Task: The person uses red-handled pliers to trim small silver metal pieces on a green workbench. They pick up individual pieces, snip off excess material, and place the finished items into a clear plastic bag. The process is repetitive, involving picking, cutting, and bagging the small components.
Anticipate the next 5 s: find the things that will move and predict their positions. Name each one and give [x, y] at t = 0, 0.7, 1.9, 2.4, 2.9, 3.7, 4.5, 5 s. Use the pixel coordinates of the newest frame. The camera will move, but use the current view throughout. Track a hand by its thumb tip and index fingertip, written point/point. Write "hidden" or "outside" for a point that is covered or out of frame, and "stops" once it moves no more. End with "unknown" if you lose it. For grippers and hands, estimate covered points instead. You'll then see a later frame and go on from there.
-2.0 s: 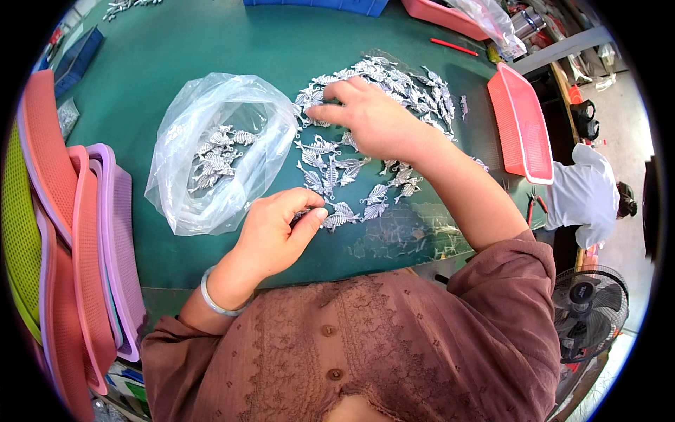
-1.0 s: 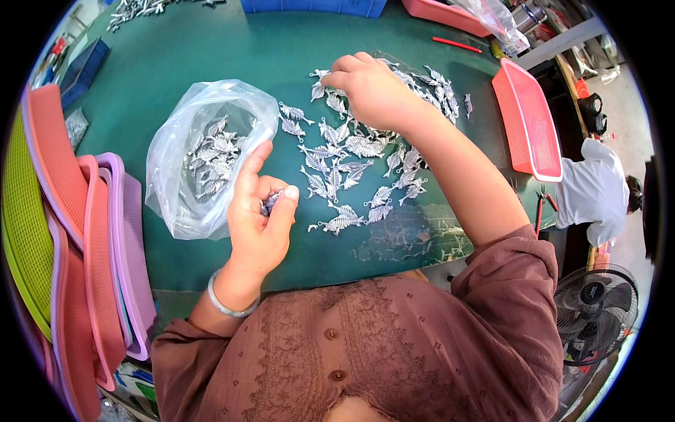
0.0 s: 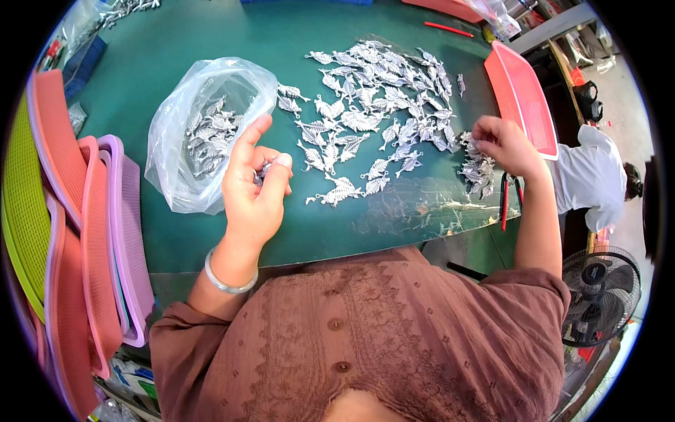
handful of silver fish-shaped pieces: [264, 172] [268, 171] hidden [273, 173] [270, 172] [269, 182] [268, 189] [283, 195]
left hand: [283, 158]/[270, 120] [290, 155]/[290, 134] unknown
right hand: [479, 145]/[478, 136] [380, 120]/[348, 101] [368, 122]/[338, 113] [332, 140]/[328, 135] [369, 143]/[362, 135] [363, 149]/[379, 104] [445, 125]/[436, 108] [430, 118]/[435, 113]

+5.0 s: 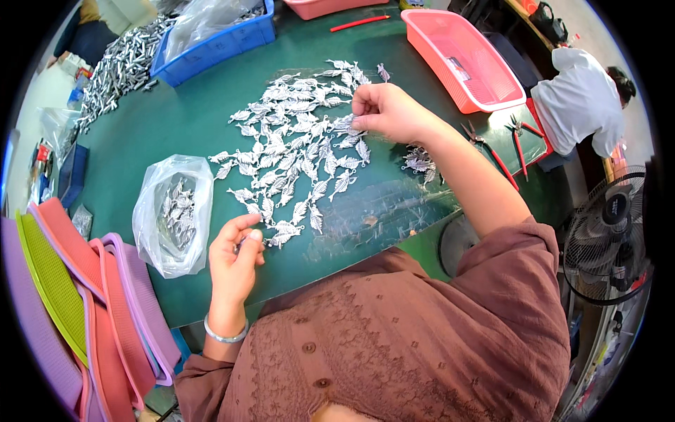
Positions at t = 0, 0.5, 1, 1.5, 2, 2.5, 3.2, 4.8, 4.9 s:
red-handled long-nose pliers: [485, 149] [485, 149] [485, 149] [485, 149] [467, 146] [501, 140] [314, 223] stops
handful of silver fish-shaped pieces: [239, 246] [272, 235] [267, 238] [272, 247] [271, 246] [261, 248] hidden hidden hidden
silver fish-shaped metal piece: [345, 124] [278, 190] [279, 195] [277, 212] [271, 214] [262, 209] [256, 217] [262, 212] [262, 212]
left hand: [258, 233]/[258, 218] [271, 200]/[282, 205] [256, 206]/[283, 214] [273, 217]/[280, 215] [269, 218]/[274, 212] [257, 219]/[259, 220] [253, 224]/[255, 222] [262, 217]/[267, 231] [262, 217]/[267, 231]
right hand: [355, 126]/[359, 118] [304, 156]/[290, 165] [295, 183]/[289, 182] [426, 153]/[428, 127] [464, 170]/[486, 144] [501, 156]/[505, 139] [327, 252]/[321, 222] [321, 245]/[322, 232] [321, 244]/[322, 231]

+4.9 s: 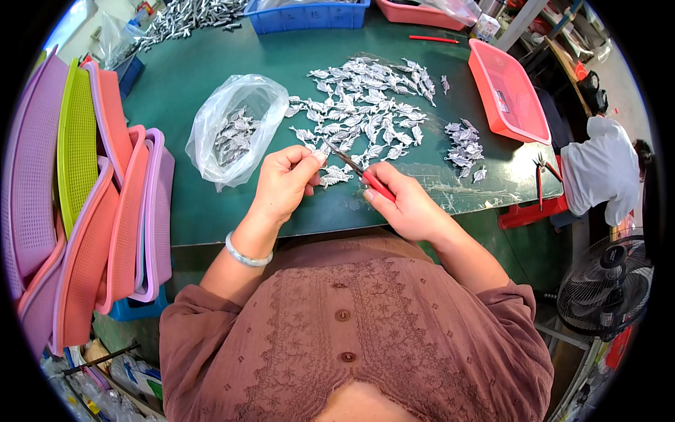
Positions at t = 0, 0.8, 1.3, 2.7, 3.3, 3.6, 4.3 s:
red-handled long-nose pliers: [363, 174] [363, 173] [363, 171] [380, 159] [384, 168] [378, 171] [371, 170]
left hand: [322, 154]/[321, 169] [323, 155]/[317, 173] [326, 155]/[318, 173] [316, 146]/[319, 155] [327, 148]/[328, 158] [332, 146]/[328, 167] [330, 147]/[324, 167]
right hand: [367, 194]/[370, 185] [368, 192]/[371, 183] [369, 189]/[371, 181] [375, 181]/[377, 178] [377, 187]/[385, 185] [376, 188]/[383, 186] [376, 188]/[379, 184]

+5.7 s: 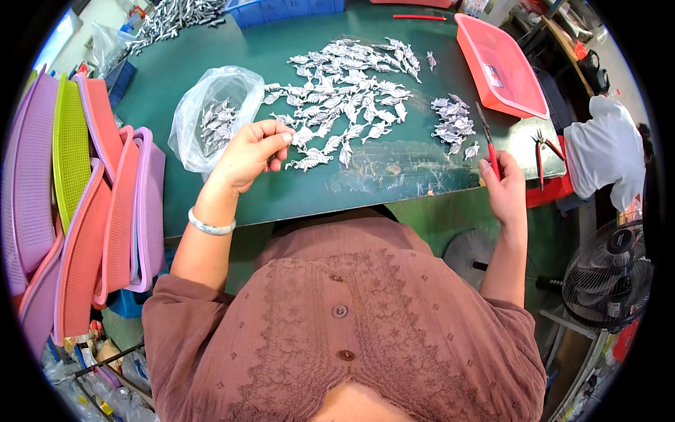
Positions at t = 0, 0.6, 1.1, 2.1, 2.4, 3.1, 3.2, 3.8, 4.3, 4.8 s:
red-handled long-nose pliers: [490, 145] [458, 143] [453, 149] [476, 160] [469, 158] [468, 158] [467, 158] stops
silver fish-shaped metal piece: hidden hidden [377, 131] [377, 131] [380, 142] [374, 148] stops
left hand: [289, 136]/[293, 138] [301, 169]/[301, 164] [348, 162]/[333, 162] [382, 121]/[375, 115] [366, 144]/[367, 132] [385, 125]/[386, 114] [393, 128]/[387, 114] [371, 114]/[375, 102] [362, 106]/[373, 101] [358, 87]/[368, 80]
right hand: [480, 164]/[486, 158] [453, 165]/[461, 157] [449, 170]/[458, 163] [469, 183]/[478, 174] [465, 181]/[474, 172] stops

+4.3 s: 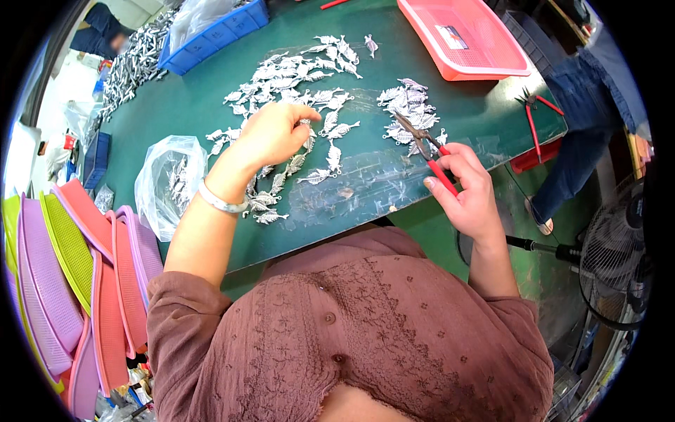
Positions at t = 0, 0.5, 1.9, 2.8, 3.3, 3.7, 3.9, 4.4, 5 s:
red-handled long-nose pliers: [428, 151] [428, 149] [424, 156] [425, 156] [427, 155] [426, 154] [426, 154] [424, 153] [442, 126]
left hand: [302, 128]/[315, 115] [296, 106]/[307, 92] [329, 73]/[343, 62] [301, 53]/[322, 43] [276, 60]/[286, 63] [284, 68]/[285, 60] [290, 50]/[283, 47] [297, 73]/[291, 70] [305, 68]/[301, 70]
right hand: [431, 183]/[441, 170] [430, 183]/[441, 170] [427, 187]/[440, 170] [428, 187]/[441, 170] [430, 187]/[443, 171] [430, 187]/[442, 170] [429, 186]/[442, 168] [428, 185]/[441, 167] [430, 165]/[433, 151]

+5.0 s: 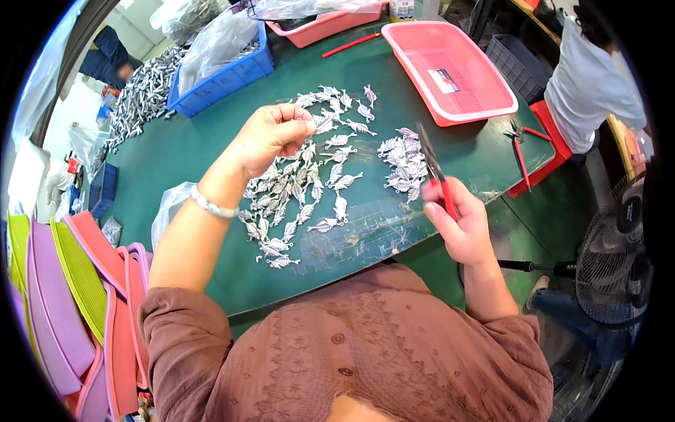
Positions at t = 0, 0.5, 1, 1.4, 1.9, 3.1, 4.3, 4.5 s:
red-handled long-nose pliers: [437, 174] [350, 133] [321, 152] [328, 206] [324, 210] [320, 206] [323, 191] [333, 192]
handful of silver fish-shaped pieces: hidden [289, 223] [275, 240] [267, 229] hidden hidden hidden hidden
silver fish-shaped metal piece: [313, 123] [320, 200] [283, 208] [272, 192] [271, 193] [273, 188] [253, 176] [259, 186]
left hand: [314, 125]/[310, 126] [303, 193]/[309, 196] [278, 214]/[286, 216] [268, 199]/[273, 199] [269, 202]/[271, 197] [275, 188]/[275, 204] [249, 180]/[253, 181] [251, 186]/[256, 187]
right hand: [428, 210]/[429, 198] [334, 183]/[336, 179] [314, 195]/[307, 179] [331, 235]/[343, 232] [325, 240]/[339, 238] [324, 228]/[339, 229] [323, 215]/[339, 217] [333, 215]/[346, 220]

